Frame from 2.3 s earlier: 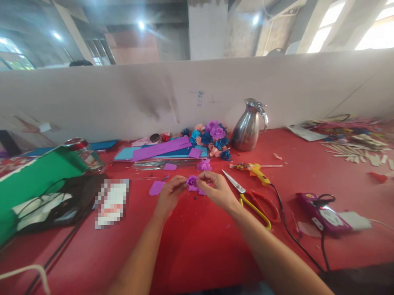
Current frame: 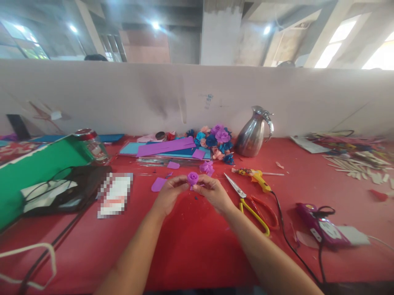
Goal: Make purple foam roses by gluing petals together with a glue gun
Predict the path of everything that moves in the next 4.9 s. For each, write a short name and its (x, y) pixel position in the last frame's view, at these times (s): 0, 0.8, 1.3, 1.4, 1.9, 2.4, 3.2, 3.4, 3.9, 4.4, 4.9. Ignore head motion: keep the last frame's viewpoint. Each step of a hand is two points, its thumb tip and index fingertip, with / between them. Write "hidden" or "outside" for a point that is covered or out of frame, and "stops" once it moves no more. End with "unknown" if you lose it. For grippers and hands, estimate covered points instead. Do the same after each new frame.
purple foam rose: (193, 178) (188, 182) (187, 180) (184, 180) (193, 182) (190, 182) (193, 181) stops
left hand: (191, 185)/(192, 181) (192, 185)/(192, 185) (192, 186)/(190, 185) (190, 184)/(188, 181) (193, 185)/(195, 184) (192, 186)/(195, 185) (195, 186)/(198, 182) stops
right hand: (192, 186)/(191, 184) (192, 187)/(191, 183) (190, 187)/(191, 190) (194, 184)/(194, 188) (194, 186)/(198, 178) (194, 186)/(195, 186) (199, 185)/(195, 184) stops

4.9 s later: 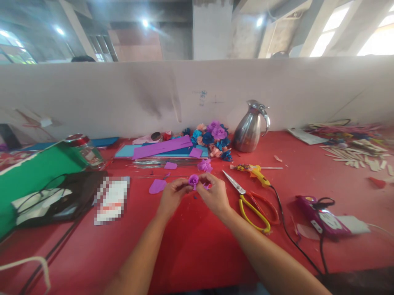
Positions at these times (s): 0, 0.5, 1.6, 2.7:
purple foam rose: (193, 180) (192, 176) (155, 164) (176, 176)
yellow glue gun: (256, 172) (256, 172) (252, 170) (231, 164)
left hand: (193, 185)/(196, 183) (193, 186)/(195, 184) (163, 170)/(163, 171) (177, 187)/(177, 184)
right hand: (198, 183)/(195, 184) (198, 183)/(194, 184) (259, 179)/(258, 179) (224, 167)/(227, 167)

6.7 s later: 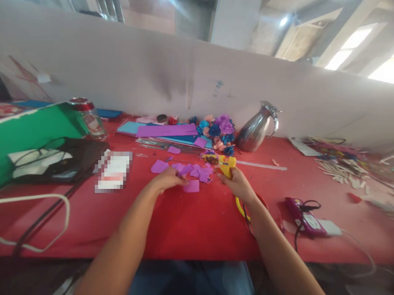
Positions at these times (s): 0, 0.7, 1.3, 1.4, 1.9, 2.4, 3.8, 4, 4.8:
purple foam rose: (186, 170) (193, 176) (193, 178) (193, 178) (194, 178) (189, 170) (182, 156) (183, 156) (187, 154)
yellow glue gun: (227, 164) (223, 173) (220, 180) (221, 179) (221, 176) (247, 167) (254, 170) stops
purple foam petal: (192, 187) (192, 190) (192, 189) (192, 189) (192, 189) (191, 180) (198, 163) (198, 164) (202, 163)
left hand: (189, 185)/(183, 182) (187, 190)/(185, 189) (189, 193)/(184, 188) (189, 193)/(184, 189) (189, 192)/(183, 188) (191, 181)/(184, 180) (194, 168)/(191, 166) unknown

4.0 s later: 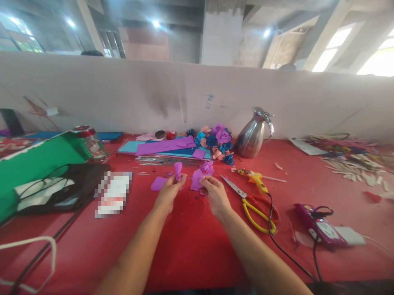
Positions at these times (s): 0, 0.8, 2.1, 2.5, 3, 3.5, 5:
purple foam rose: (181, 171) (185, 169) (197, 177) (198, 178) (198, 181) (200, 180) (198, 175)
right hand: (200, 180)/(201, 181) (204, 176)/(204, 176) (202, 178)/(199, 178) (202, 179)/(198, 179) (204, 175)/(199, 183) (208, 170)/(199, 182) (196, 184)/(195, 182)

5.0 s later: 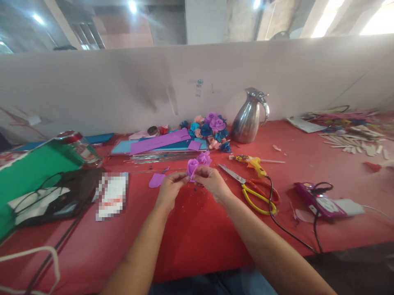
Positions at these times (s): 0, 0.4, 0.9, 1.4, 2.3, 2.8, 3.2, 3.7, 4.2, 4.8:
right hand: (191, 177)/(191, 175) (190, 176)/(192, 176) (192, 176)/(191, 176) (188, 178)/(188, 173) (189, 177)/(192, 176) (189, 182)/(191, 174) (190, 177)/(193, 171) (197, 173)/(196, 175) stops

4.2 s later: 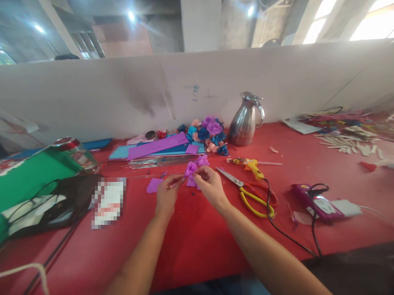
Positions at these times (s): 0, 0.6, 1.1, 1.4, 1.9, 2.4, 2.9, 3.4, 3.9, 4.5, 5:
purple foam rose: (191, 169) (194, 171) (192, 170) (192, 170) (190, 171) (191, 171) (192, 173) (193, 173) (186, 168) (156, 162) (157, 163)
left hand: (186, 179)/(185, 175) (186, 179)/(186, 175) (186, 180)/(186, 176) (187, 180)/(186, 177) (187, 180)/(186, 177) (188, 181)/(187, 177) (189, 182)/(188, 179) (189, 182)/(188, 180) (183, 179)/(180, 176) (160, 172)/(157, 172) (159, 174)/(156, 172)
right hand: (195, 176)/(195, 178) (197, 177)/(196, 178) (195, 176)/(194, 178) (195, 175)/(195, 178) (195, 176)/(194, 178) (196, 174)/(196, 175) (198, 170)/(196, 174) (199, 168)/(196, 173) (212, 162)/(208, 168) (182, 193)/(179, 195) (181, 188)/(180, 190)

